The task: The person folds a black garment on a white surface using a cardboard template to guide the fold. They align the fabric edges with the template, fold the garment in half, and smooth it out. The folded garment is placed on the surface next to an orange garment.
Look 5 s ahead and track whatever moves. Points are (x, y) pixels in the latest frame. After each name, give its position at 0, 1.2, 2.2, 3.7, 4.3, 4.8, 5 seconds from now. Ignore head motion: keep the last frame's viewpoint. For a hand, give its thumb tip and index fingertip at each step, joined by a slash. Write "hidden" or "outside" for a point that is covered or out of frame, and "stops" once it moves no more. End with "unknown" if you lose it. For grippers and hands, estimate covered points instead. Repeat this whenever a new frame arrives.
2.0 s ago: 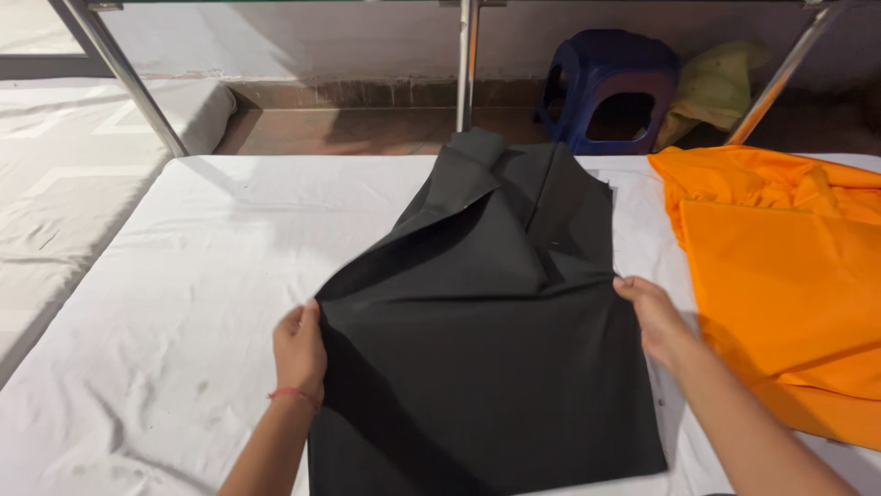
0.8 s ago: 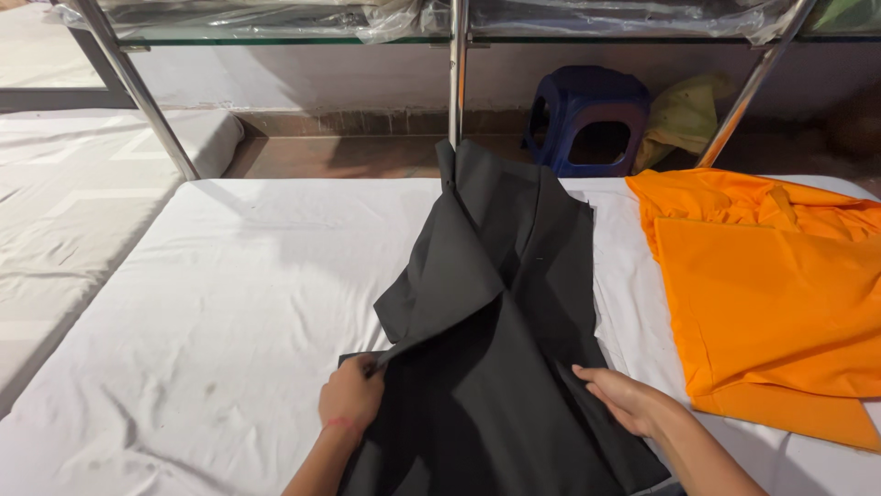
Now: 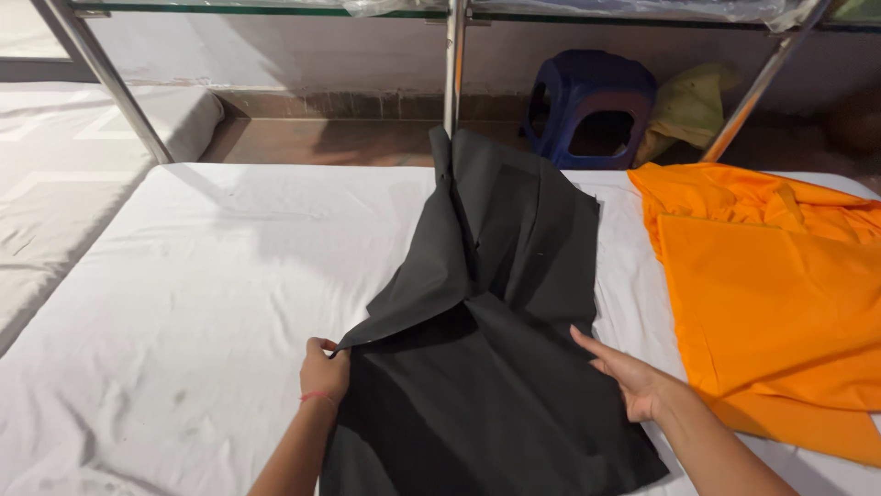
black fabric garment: (489, 338) (484, 317) (504, 283) (479, 336) (480, 336) (464, 263) (459, 273)
left hand: (347, 343)/(336, 350) (286, 325)/(283, 368) (309, 269)/(324, 306) (350, 378)/(339, 392) (334, 346)/(336, 355) (292, 237)/(308, 259) (290, 255)/(298, 289)
right hand: (572, 336)/(553, 379) (689, 345)/(677, 349) (684, 294)/(681, 303) (587, 329)/(569, 353) (600, 321)/(591, 333) (636, 250)/(619, 253) (636, 283)/(621, 286)

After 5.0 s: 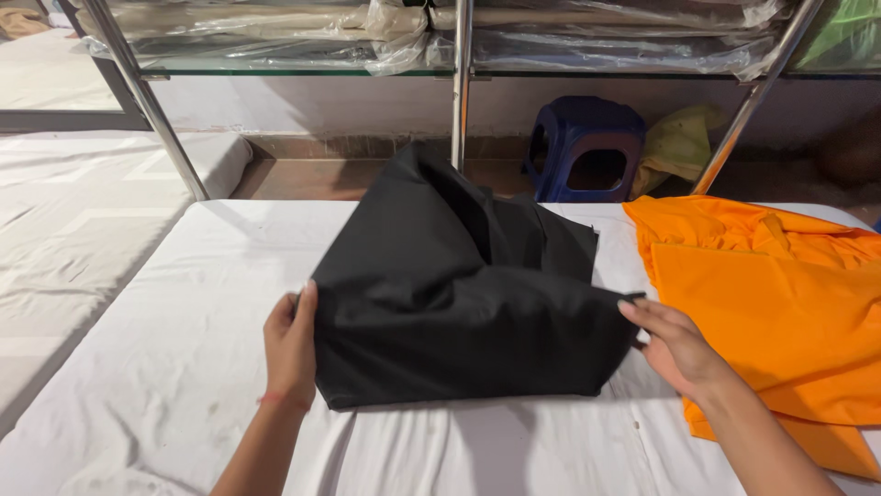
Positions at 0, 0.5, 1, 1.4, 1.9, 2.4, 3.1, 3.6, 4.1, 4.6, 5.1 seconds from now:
black fabric garment: (465, 296) (458, 323) (480, 346) (501, 331) (505, 330) (501, 359) (487, 376) (486, 380) (491, 304) (497, 351) (493, 383)
left hand: (314, 279)/(320, 310) (279, 335)/(300, 355) (309, 340)/(326, 366) (310, 336)/(332, 373) (305, 324)/(327, 355) (338, 386)/(326, 401) (372, 411)/(349, 422) (357, 391)/(348, 393) (308, 276)/(338, 276) (349, 341)/(357, 361) (382, 387)/(362, 415)
right hand: (630, 306)/(617, 309) (687, 408)/(698, 401) (637, 367)/(606, 333) (705, 270)/(681, 290) (663, 329)/(649, 347) (670, 350)/(653, 368) (597, 413)/(607, 414) (597, 397)/(596, 403) (680, 271)/(649, 274) (664, 332)/(649, 344) (639, 409)/(622, 420)

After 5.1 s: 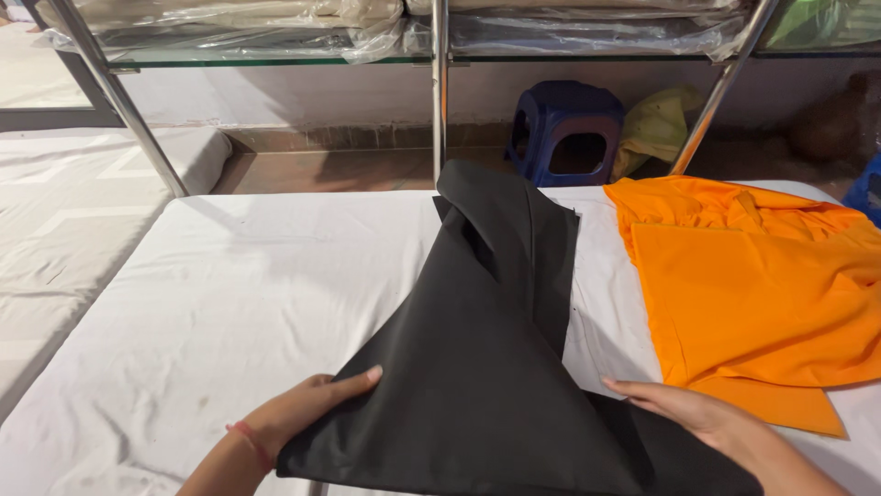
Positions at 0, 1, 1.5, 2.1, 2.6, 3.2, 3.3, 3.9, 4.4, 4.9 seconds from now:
black fabric garment: (482, 365) (494, 371) (483, 358) (483, 371) (486, 370) (491, 275) (491, 294) (494, 349) (495, 341) (495, 354)
left hand: (372, 373)/(354, 402) (404, 395)/(378, 422) (382, 318)/(373, 328) (375, 389)/(367, 405) (362, 367)/(352, 380) (319, 268)/(337, 277) (318, 323)/(335, 327) (390, 344)/(378, 356) (362, 347)/(353, 350) (364, 337)/(355, 344)
right hand: (623, 383)/(608, 396) (588, 384)/(590, 410) (554, 366)/(545, 382) (580, 391)/(600, 391) (596, 359)/(593, 370) (656, 271)/(636, 268) (657, 326)/(642, 324) (554, 361)/(533, 381) (572, 336)/(555, 344) (589, 321)/(596, 304)

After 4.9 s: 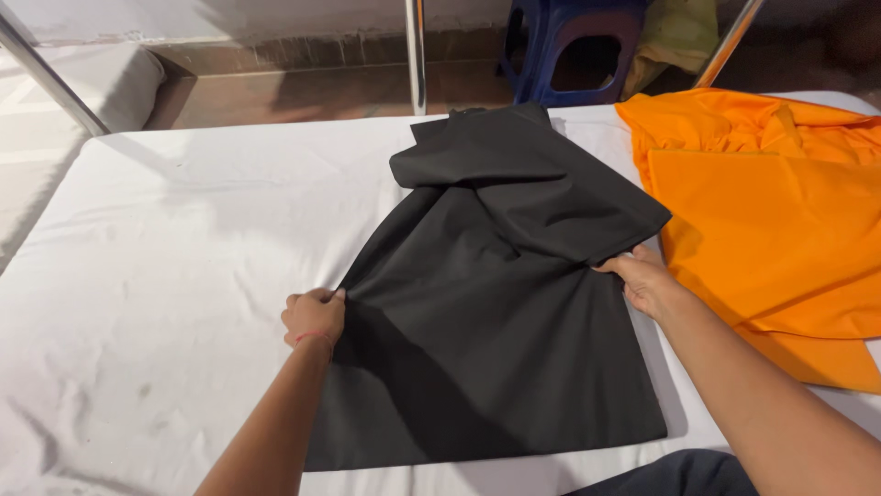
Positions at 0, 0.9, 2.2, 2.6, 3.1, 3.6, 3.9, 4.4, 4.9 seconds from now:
black fabric garment: (489, 303) (475, 301) (490, 300) (487, 319) (504, 316) (498, 313) (481, 275) (482, 257) (486, 256)
left hand: (343, 291)/(335, 298) (324, 251)/(326, 266) (294, 357)/(302, 380) (360, 314)/(355, 335) (358, 323)/(347, 329) (337, 289)/(340, 302) (302, 236)/(312, 246) (294, 217)/(310, 233) (302, 204)/(313, 217)
right hand: (593, 263)/(600, 244) (588, 278)/(585, 285) (725, 357)/(700, 355) (587, 317)/(569, 338) (619, 309)/(621, 321) (607, 253)/(592, 268) (638, 200)/(627, 204) (696, 193)/(700, 197) (656, 188)/(626, 218)

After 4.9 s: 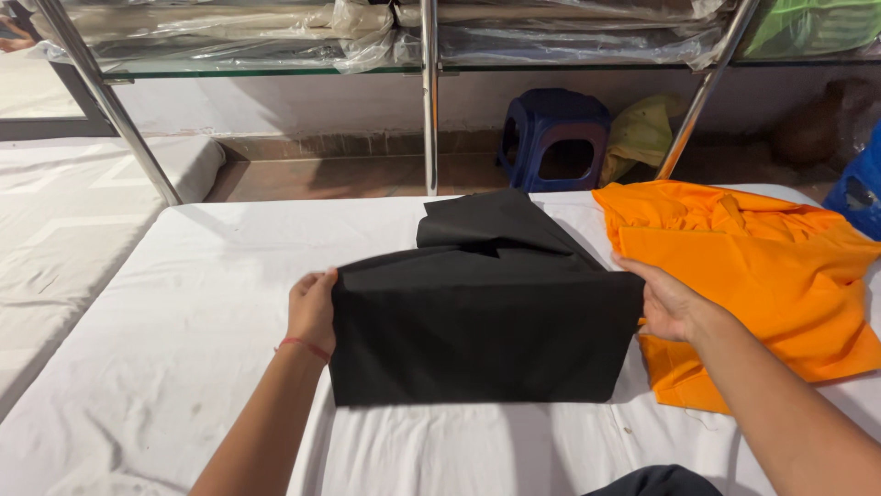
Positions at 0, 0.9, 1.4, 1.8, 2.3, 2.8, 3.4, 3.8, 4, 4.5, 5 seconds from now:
black fabric garment: (485, 310) (503, 352) (500, 353) (493, 355) (494, 358) (487, 346) (502, 318) (502, 365) (497, 368) (502, 369) (491, 347)
left hand: (334, 263)/(342, 274) (395, 374)/(382, 396) (364, 345)/(350, 350) (361, 344)/(350, 349) (345, 343)/(344, 353) (339, 301)/(337, 313) (322, 361)/(312, 359) (384, 372)/(367, 387) (377, 349)/(373, 367) (368, 370)/(351, 372) (346, 294)/(349, 310)
right hand: (623, 256)/(603, 282) (593, 347)/(577, 374) (588, 335)/(595, 331) (579, 340)/(583, 353) (574, 335)/(578, 340) (599, 291)/(586, 290) (670, 339)/(645, 338) (607, 345)/(590, 363) (587, 346)/(579, 365) (589, 354)/(590, 358) (604, 285)/(588, 292)

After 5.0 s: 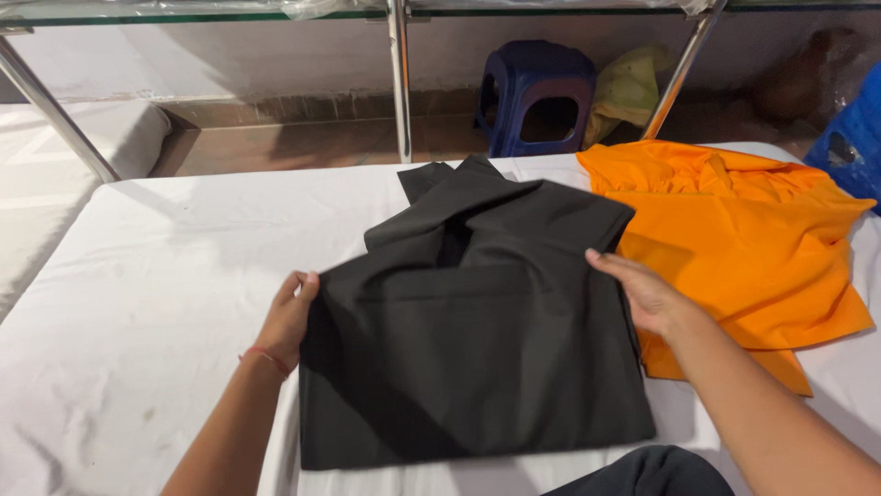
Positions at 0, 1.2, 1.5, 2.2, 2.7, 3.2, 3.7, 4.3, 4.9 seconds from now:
black fabric garment: (475, 324) (476, 303) (479, 310) (491, 318) (482, 321) (486, 322) (482, 329) (469, 288) (469, 284)
left hand: (316, 275)/(321, 292) (298, 267)/(310, 274) (292, 283)/(305, 298) (293, 291)/(310, 311) (323, 314)/(324, 324) (355, 345)/(329, 363) (333, 365)/(341, 392) (320, 255)/(326, 264) (300, 237)/(289, 260)
right hand: (592, 254)/(574, 261) (660, 267)/(642, 260) (670, 293)/(677, 299) (683, 254)/(674, 231) (630, 312)/(625, 329) (604, 347)/(610, 377) (615, 333)/(599, 359) (620, 227)/(603, 230) (636, 231)/(627, 235)

